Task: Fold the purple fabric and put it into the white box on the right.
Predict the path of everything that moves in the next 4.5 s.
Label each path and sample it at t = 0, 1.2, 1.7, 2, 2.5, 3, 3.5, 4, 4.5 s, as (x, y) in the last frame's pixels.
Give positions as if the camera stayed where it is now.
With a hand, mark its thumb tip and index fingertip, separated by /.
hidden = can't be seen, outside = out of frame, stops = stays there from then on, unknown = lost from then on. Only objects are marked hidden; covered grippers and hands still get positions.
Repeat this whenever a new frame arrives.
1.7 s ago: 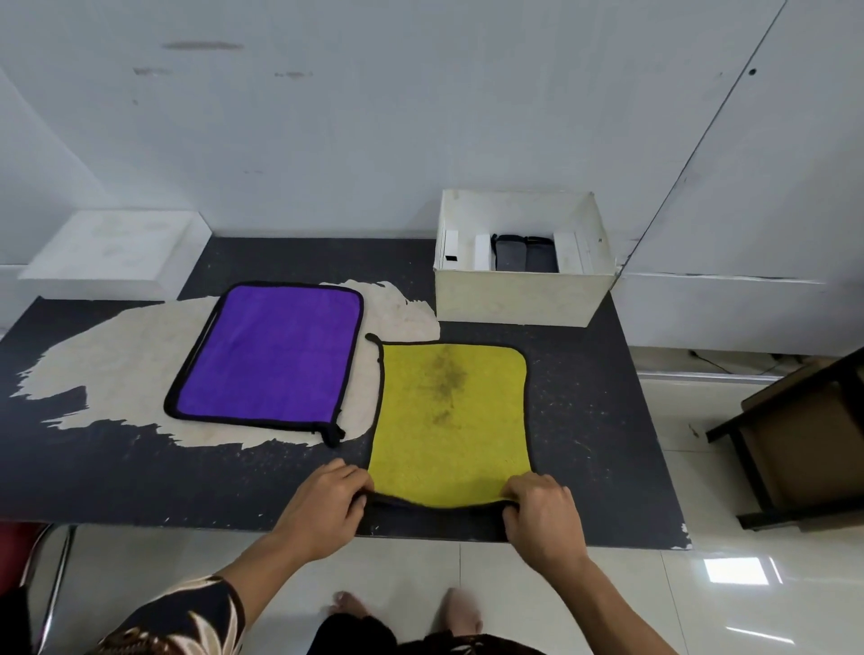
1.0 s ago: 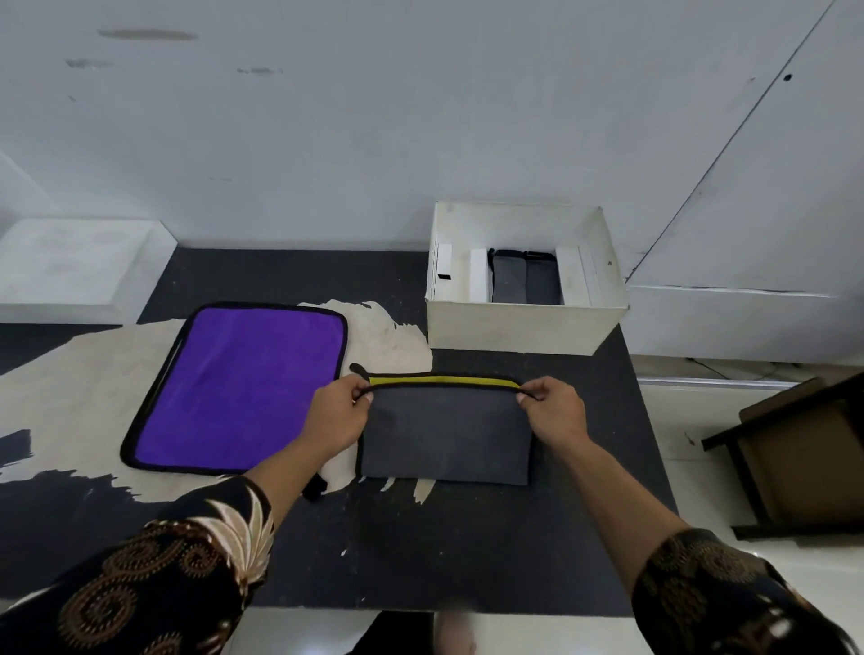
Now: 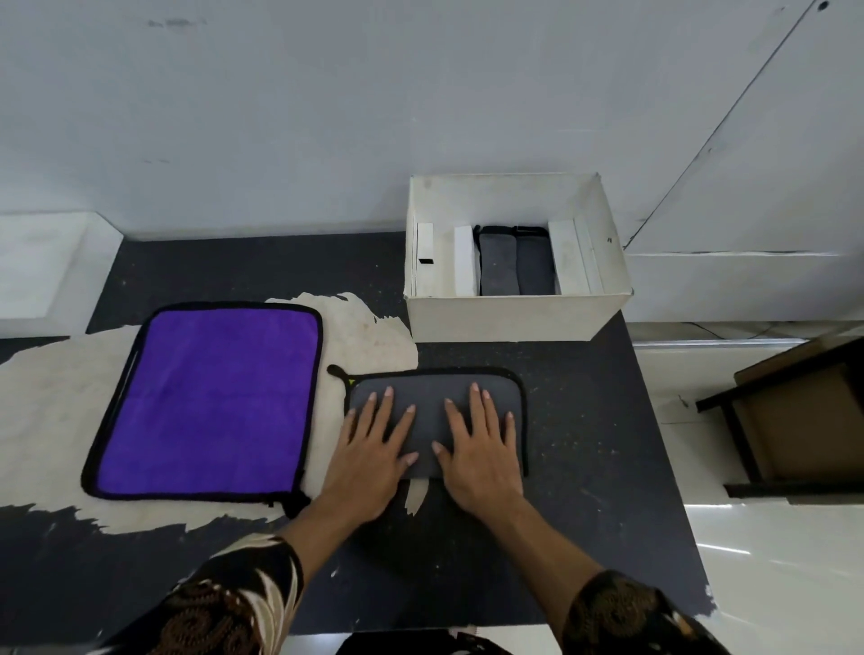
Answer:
yellow and gray cloth: (433, 421) (474, 475) (490, 503) (476, 519) (441, 494) (432, 498) stops
left hand: (415, 454)/(406, 402) (395, 492)/(383, 495) (501, 463)/(489, 458) (542, 459)/(502, 453) (409, 452)/(412, 460) (414, 515)/(392, 454) (394, 505)/(388, 443) (401, 481)/(394, 431) (398, 484)/(394, 439)
right hand: (436, 440)/(451, 394) (562, 482)/(575, 487) (557, 488)/(561, 471) (505, 510)/(502, 497) (481, 557)/(478, 536) (473, 568)/(467, 548) (463, 561)/(464, 547) (473, 556)/(463, 537) (450, 533)/(465, 516)

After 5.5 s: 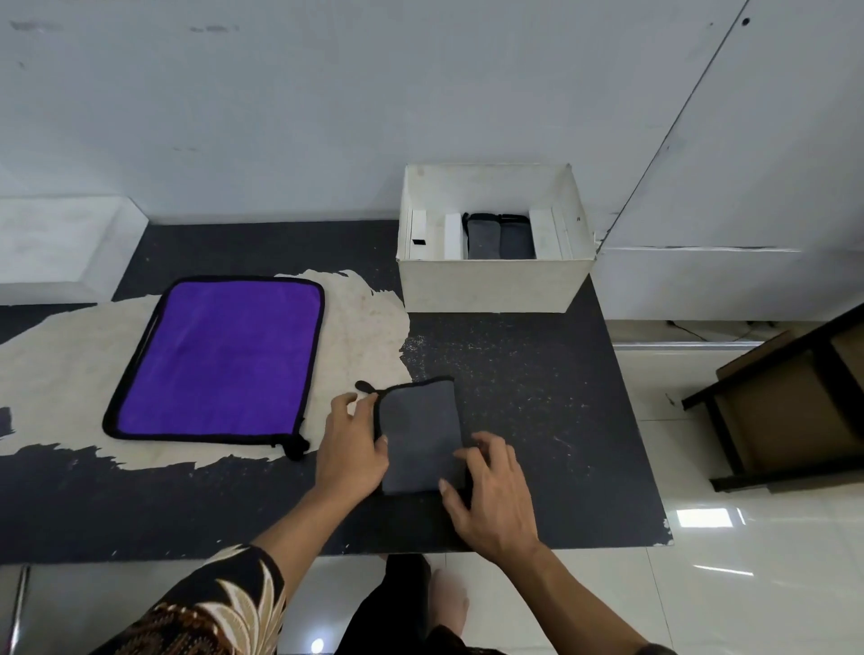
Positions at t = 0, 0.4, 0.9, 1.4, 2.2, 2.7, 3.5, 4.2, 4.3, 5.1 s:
yellow and gray cloth: (419, 436) (417, 435) (421, 434) (426, 440) (422, 450) (400, 437) (392, 436) (393, 435) (393, 436) (398, 334)
left hand: (385, 435)/(375, 390) (414, 448)/(397, 395) (422, 454)/(399, 393) (424, 398)/(412, 380) (435, 383)/(419, 387) (383, 388)/(385, 396) (379, 384)/(373, 411) (386, 445)/(373, 425) (382, 444)/(373, 428) (379, 325)/(367, 326)
right hand: (443, 482)/(457, 454) (432, 443)/(445, 398) (450, 442)/(476, 415) (453, 457)/(464, 454) (447, 474)/(454, 452) (430, 506)/(421, 473) (402, 504)/(388, 481) (399, 436)/(418, 425) (396, 429)/(414, 423) (389, 321)/(395, 322)

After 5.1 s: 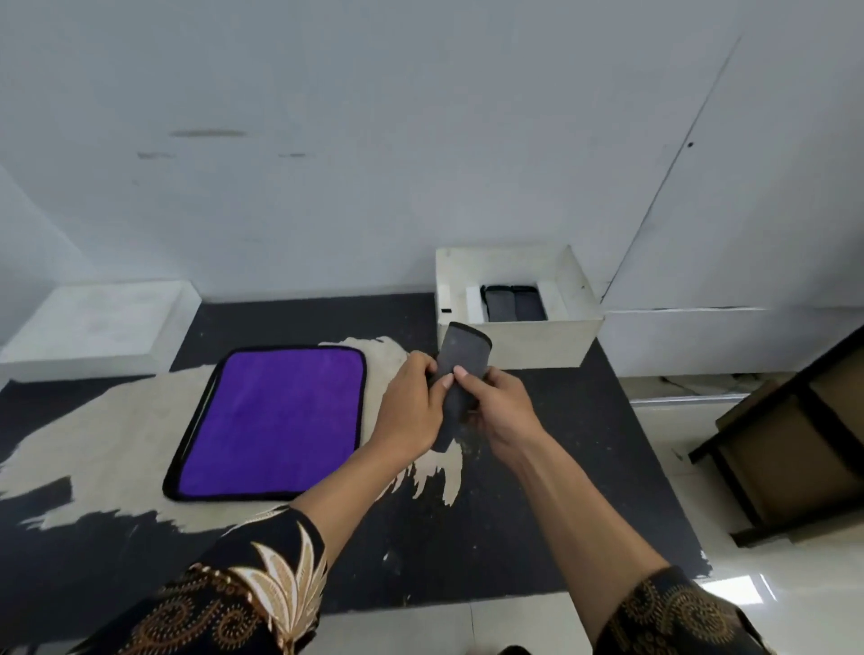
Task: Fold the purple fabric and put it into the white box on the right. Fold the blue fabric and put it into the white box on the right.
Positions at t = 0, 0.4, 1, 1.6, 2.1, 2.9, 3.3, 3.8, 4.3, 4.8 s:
yellow and gray cloth: (459, 382) (513, 329) (532, 290) (551, 311) (552, 305) (556, 295) stops
purple and gray cloth: (275, 420) (275, 420) (275, 420) (275, 420) (275, 420) (275, 420) (275, 420) (301, 417) (303, 410) (305, 399)
left hand: (448, 373)/(438, 375) (502, 334)/(500, 298) (531, 288)/(521, 274) (555, 297)/(534, 273) (556, 294)/(533, 276) (493, 315)/(486, 285) (279, 434)/(262, 398) (219, 516)/(234, 476) (238, 495)/(238, 445) (188, 462)/(188, 448)
right hand: (454, 370)/(454, 372) (508, 302)/(508, 304) (538, 257)/(528, 249) (583, 240)/(580, 233) (592, 264)/(592, 259) (521, 305)/(530, 290) (331, 441)/(356, 404) (319, 487)/(316, 473) (308, 465)/(312, 453) (333, 443)/(333, 437)

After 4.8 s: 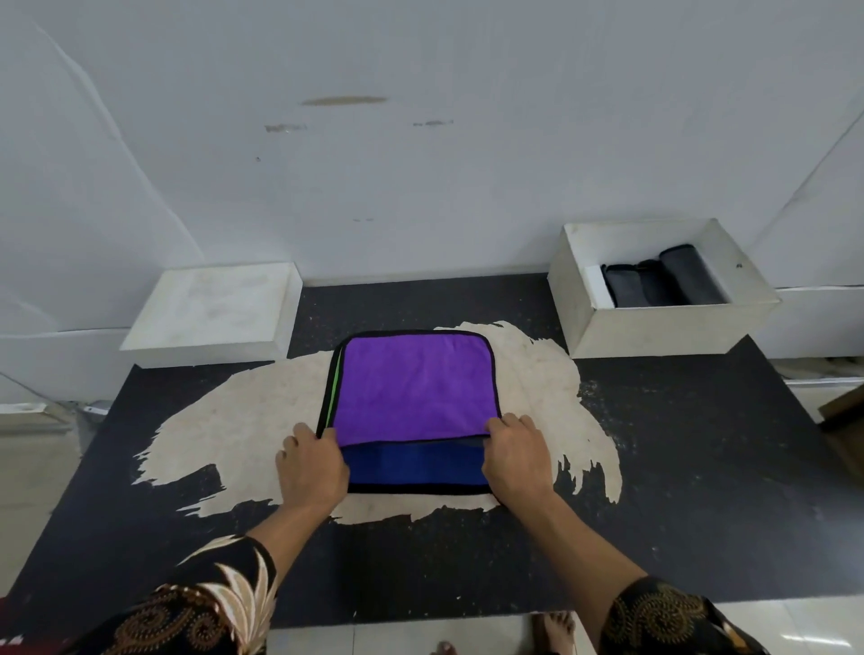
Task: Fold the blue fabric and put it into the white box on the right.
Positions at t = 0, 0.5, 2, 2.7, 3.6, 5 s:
purple and gray cloth: (417, 388) (417, 379) (417, 433) (559, 350) (606, 453) (602, 469)
left hand: (338, 457)/(333, 442) (338, 436)/(339, 404) (331, 445)/(338, 443) (473, 340)/(471, 304) (566, 511)/(531, 472) (556, 414)/(534, 412)
right hand: (490, 439)/(487, 432) (500, 425)/(500, 436) (500, 451)/(491, 441) (687, 372)/(682, 334) (745, 509)/(728, 477) (684, 388)/(699, 394)

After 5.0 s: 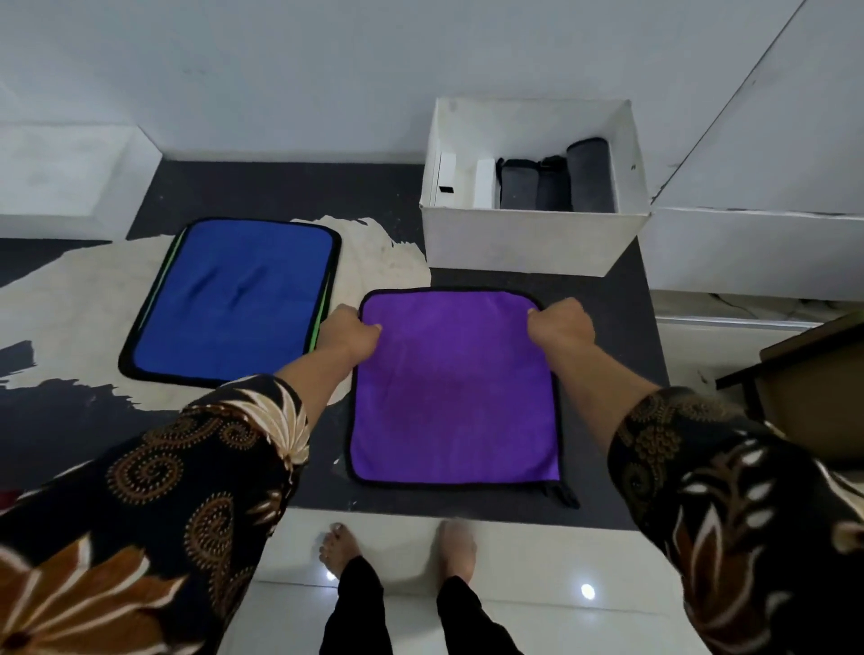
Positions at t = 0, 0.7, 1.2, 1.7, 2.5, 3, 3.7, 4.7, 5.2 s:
purple and gray cloth: (455, 386) (457, 382) (459, 380) (457, 381) (460, 369) (462, 343) stops
left hand: (378, 325)/(364, 321) (368, 309)/(362, 304) (423, 390)/(397, 340) (368, 487)/(393, 457) (352, 417)/(365, 409) (370, 301)/(372, 303) (373, 299)/(374, 305) (376, 367)/(363, 313) (455, 324)/(446, 290)
right hand: (533, 311)/(556, 319) (561, 321)/(563, 315) (491, 365)/(515, 308) (498, 497)/(495, 464) (542, 430)/(540, 418) (561, 322)/(561, 327) (553, 294)/(559, 301) (555, 363)/(572, 330) (452, 337)/(461, 304)

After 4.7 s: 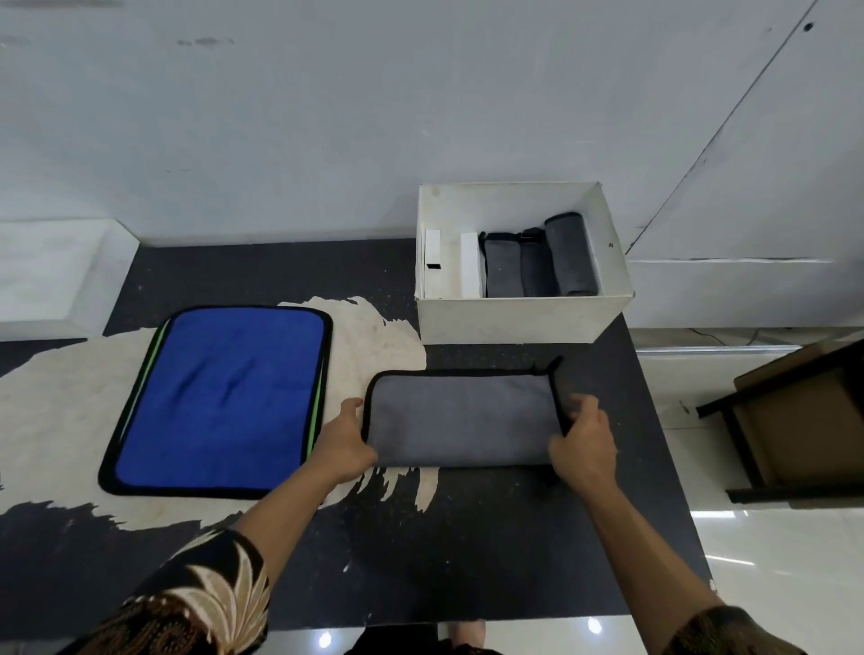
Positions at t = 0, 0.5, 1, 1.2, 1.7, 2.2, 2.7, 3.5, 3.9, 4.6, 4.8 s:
purple and gray cloth: (462, 419) (464, 417) (465, 422) (467, 420) (470, 424) (492, 466) (490, 471) (502, 483) (463, 462) (433, 466) (435, 466)
left hand: (378, 458)/(360, 398) (456, 407)/(443, 372) (414, 422)/(380, 384) (388, 431)/(351, 403) (378, 436)/(364, 426) (406, 483)/(400, 471) (401, 489)/(379, 458) (575, 436)/(548, 443) (460, 426)/(468, 428) (390, 460)/(379, 452) (393, 456)/(384, 450)
right hand: (558, 439)/(570, 404) (454, 420)/(459, 383) (510, 415)/(534, 382) (530, 417)/(562, 383) (553, 433)/(564, 440) (584, 473)/(593, 478) (583, 482)/(594, 489) (539, 482)/(526, 461) (506, 504)/(518, 472) (485, 509)/(487, 479) (485, 511)/(487, 477)

